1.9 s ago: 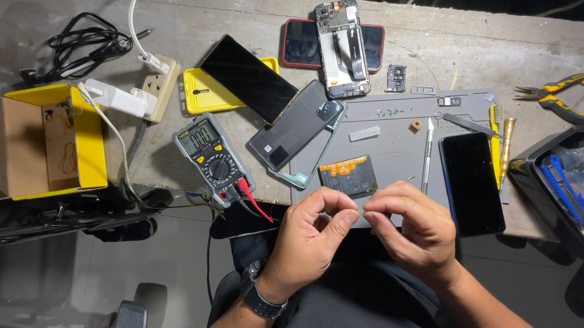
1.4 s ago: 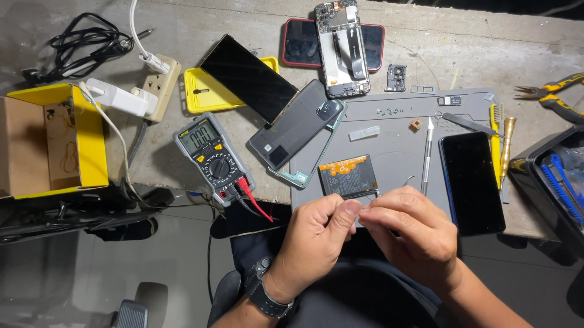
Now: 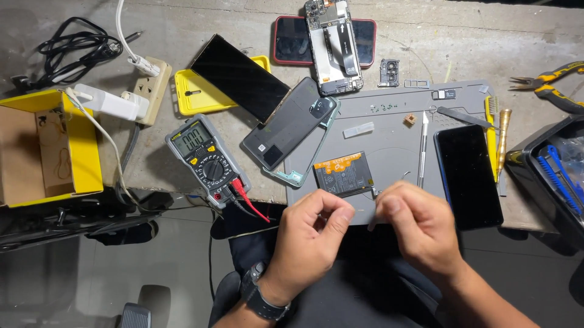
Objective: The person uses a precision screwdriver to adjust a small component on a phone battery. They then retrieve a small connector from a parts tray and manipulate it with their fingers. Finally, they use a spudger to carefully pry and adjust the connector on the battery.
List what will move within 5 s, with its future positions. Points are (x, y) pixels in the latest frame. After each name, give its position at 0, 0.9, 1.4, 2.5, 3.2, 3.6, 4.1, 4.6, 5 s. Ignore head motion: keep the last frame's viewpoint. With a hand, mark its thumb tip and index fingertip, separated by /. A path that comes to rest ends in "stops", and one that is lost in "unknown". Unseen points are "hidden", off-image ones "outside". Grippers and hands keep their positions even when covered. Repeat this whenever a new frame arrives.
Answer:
tiny thin wire piece: (358, 210) (361, 209) (362, 212) (359, 219) (366, 220) (355, 215) (360, 220) (367, 225) (370, 228)
left hand: (349, 208)/(348, 217) (360, 218)/(353, 195) (354, 206)/(351, 226) (352, 209)/(355, 225) (361, 221)/(359, 225) (351, 213)/(345, 227) (354, 217)/(352, 225) (362, 226)/(361, 227) (360, 227)/(358, 231)
right hand: (388, 197)/(382, 225) (374, 209)/(371, 210) (372, 215)/(369, 214) (367, 218)/(365, 215) (375, 213)/(373, 229) (387, 223)/(379, 209) (366, 220)/(368, 218) (377, 217)/(376, 229) (384, 229)/(381, 216)

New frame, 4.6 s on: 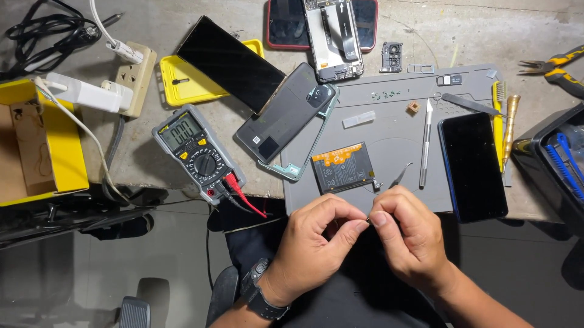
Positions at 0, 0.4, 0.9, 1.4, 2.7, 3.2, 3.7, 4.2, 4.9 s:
tiny thin wire piece: (369, 220) (372, 222) (374, 223) (379, 222) (375, 228) (380, 230) (377, 225) (373, 224) (384, 225)
left hand: (363, 221)/(362, 222) (361, 222)/(359, 226) (369, 222)/(363, 232) (373, 220)/(372, 223) (366, 228)/(365, 231) (373, 229)/(370, 233) (366, 224)/(364, 228) (365, 226)/(363, 229) (379, 225)/(369, 239)
right hand: (379, 212)/(377, 223) (386, 224)/(383, 210) (379, 223)/(380, 220) (383, 220)/(386, 219) (381, 227)/(381, 226) (391, 224)/(391, 233) (395, 227)/(391, 208) (382, 223)/(383, 225) (388, 225)/(388, 228)

